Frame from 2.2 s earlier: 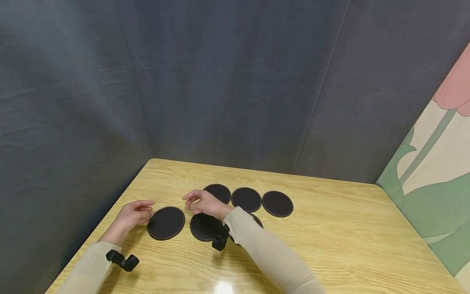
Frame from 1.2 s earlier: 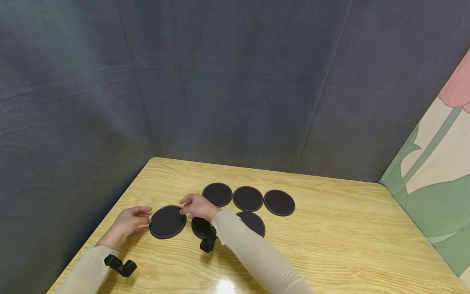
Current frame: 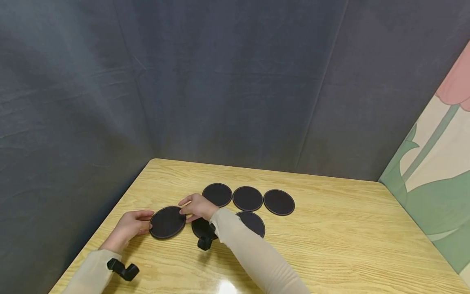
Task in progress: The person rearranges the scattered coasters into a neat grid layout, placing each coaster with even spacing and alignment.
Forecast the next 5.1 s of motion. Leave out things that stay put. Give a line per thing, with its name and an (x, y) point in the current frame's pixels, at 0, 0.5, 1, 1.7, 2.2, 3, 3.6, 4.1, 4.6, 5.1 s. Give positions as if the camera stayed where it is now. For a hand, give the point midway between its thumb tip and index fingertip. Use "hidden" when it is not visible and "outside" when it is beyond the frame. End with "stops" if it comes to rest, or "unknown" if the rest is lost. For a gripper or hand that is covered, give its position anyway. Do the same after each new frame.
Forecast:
round black coaster: (167, 222) (170, 219) (176, 213) (198, 208) (215, 203) (243, 202) (258, 207) (270, 215) (280, 224) (284, 228)
left hand: (157, 218) (160, 215) (165, 207) (187, 202) (203, 197) (232, 195) (247, 200) (260, 208) (270, 216) (274, 222)
right hand: (184, 210) (188, 208) (195, 203) (218, 198) (235, 197) (264, 197) (280, 203) (292, 210) (300, 221) (305, 225)

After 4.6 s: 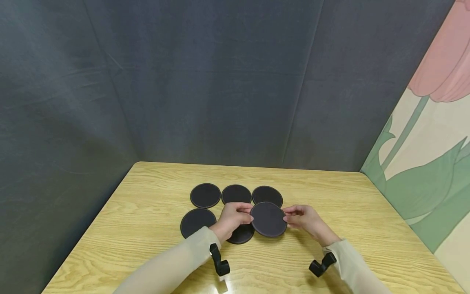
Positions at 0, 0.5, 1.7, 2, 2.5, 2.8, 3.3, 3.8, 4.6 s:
round black coaster: (269, 220) (273, 223) (275, 227) stops
left hand: (259, 213) (263, 218) (266, 221) stops
right hand: (288, 215) (293, 219) (295, 225) stops

